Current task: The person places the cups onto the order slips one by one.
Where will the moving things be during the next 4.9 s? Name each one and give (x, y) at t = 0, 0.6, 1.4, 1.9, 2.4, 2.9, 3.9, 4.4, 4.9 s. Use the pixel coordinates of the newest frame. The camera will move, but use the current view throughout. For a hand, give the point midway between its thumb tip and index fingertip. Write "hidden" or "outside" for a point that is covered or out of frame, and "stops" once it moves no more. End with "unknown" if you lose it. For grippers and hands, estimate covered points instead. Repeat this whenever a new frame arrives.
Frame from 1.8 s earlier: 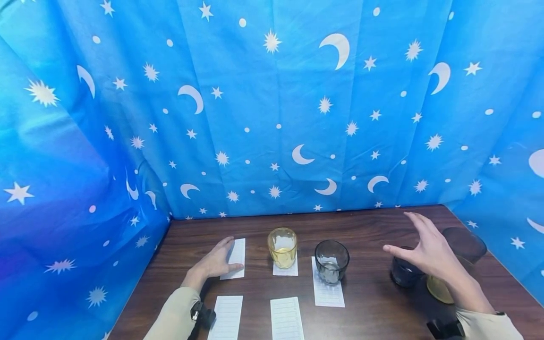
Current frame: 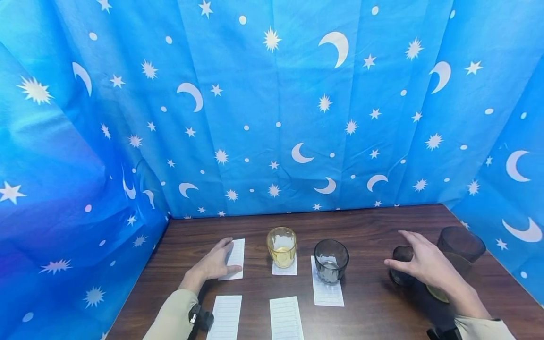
small gray glass cup: (404, 266) (404, 266) (404, 266) (401, 259) (395, 249) (389, 240) (353, 222) (334, 221) (319, 221)
right hand: (394, 246) (394, 253) (396, 258) (391, 247) (385, 238) (378, 229) (343, 214) (324, 213) (310, 214)

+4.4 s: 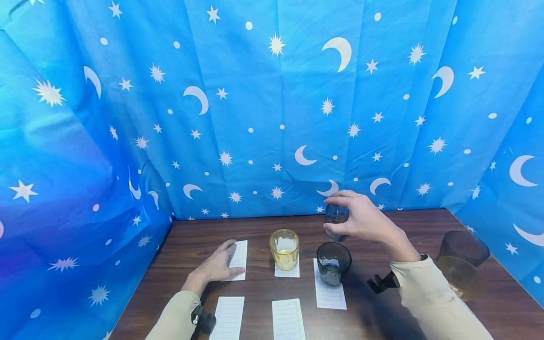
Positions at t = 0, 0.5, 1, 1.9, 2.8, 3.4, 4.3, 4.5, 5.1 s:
small gray glass cup: (337, 222) (322, 222) (309, 222) (280, 228) (261, 230) (254, 232) (246, 238) (244, 240) (241, 244)
right hand: (327, 214) (313, 216) (299, 216) (271, 222) (253, 223) (246, 225) (238, 231) (237, 233) (234, 238)

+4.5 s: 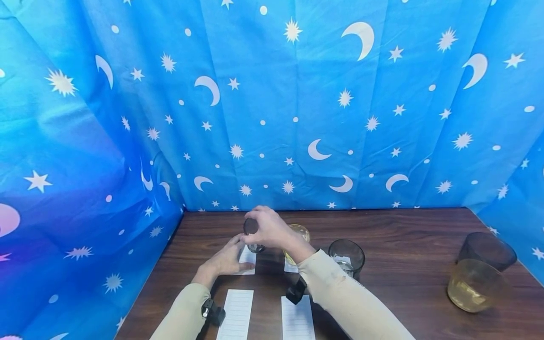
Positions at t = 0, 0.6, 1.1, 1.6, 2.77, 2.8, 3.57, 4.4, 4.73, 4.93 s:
small gray glass cup: (254, 235) (251, 239) (248, 241) (247, 244) (245, 249) stops
left hand: (257, 249) (257, 250) (257, 249) (258, 249) (255, 248) (255, 248) (256, 249) (246, 246) (246, 242) (249, 241)
right hand: (248, 228) (244, 233) (242, 233) (242, 236) (239, 243) (239, 243) (239, 244) (244, 229) (257, 219) (266, 214)

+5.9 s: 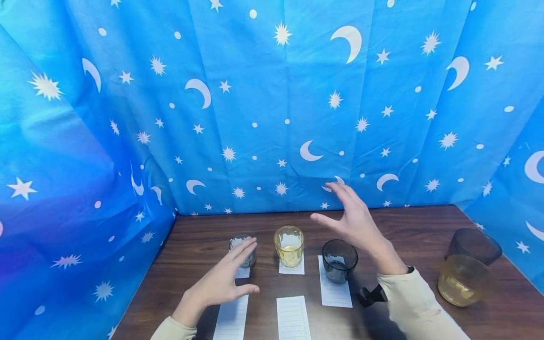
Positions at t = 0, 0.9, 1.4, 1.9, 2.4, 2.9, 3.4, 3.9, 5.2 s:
left hand: (263, 264) (285, 293) unknown
right hand: (323, 200) (397, 202) (415, 206) (430, 215) (443, 226) (449, 236) (452, 245) (455, 252) (444, 263)

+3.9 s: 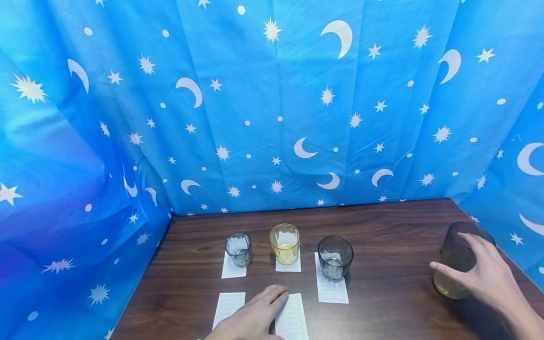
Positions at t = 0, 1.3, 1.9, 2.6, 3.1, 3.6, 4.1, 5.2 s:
large amber glass cup: (455, 274) (445, 277) (444, 278) (436, 274) (426, 266) (421, 260) (413, 252) (383, 247)
right hand: (449, 246) (438, 257) (436, 261) (429, 257) (417, 250) (412, 243) (403, 235) (374, 236)

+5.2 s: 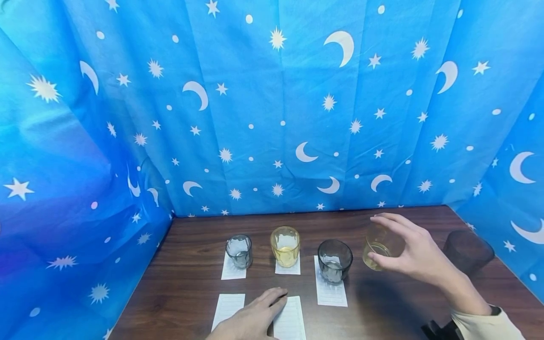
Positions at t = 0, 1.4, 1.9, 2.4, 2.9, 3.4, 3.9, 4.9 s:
large amber glass cup: (383, 245) (341, 258) (329, 264) (319, 274) (309, 284) (301, 290) (299, 291) (292, 297)
right hand: (373, 238) (329, 254) (317, 262) (306, 274) (297, 285) (290, 291) (287, 293) (282, 300)

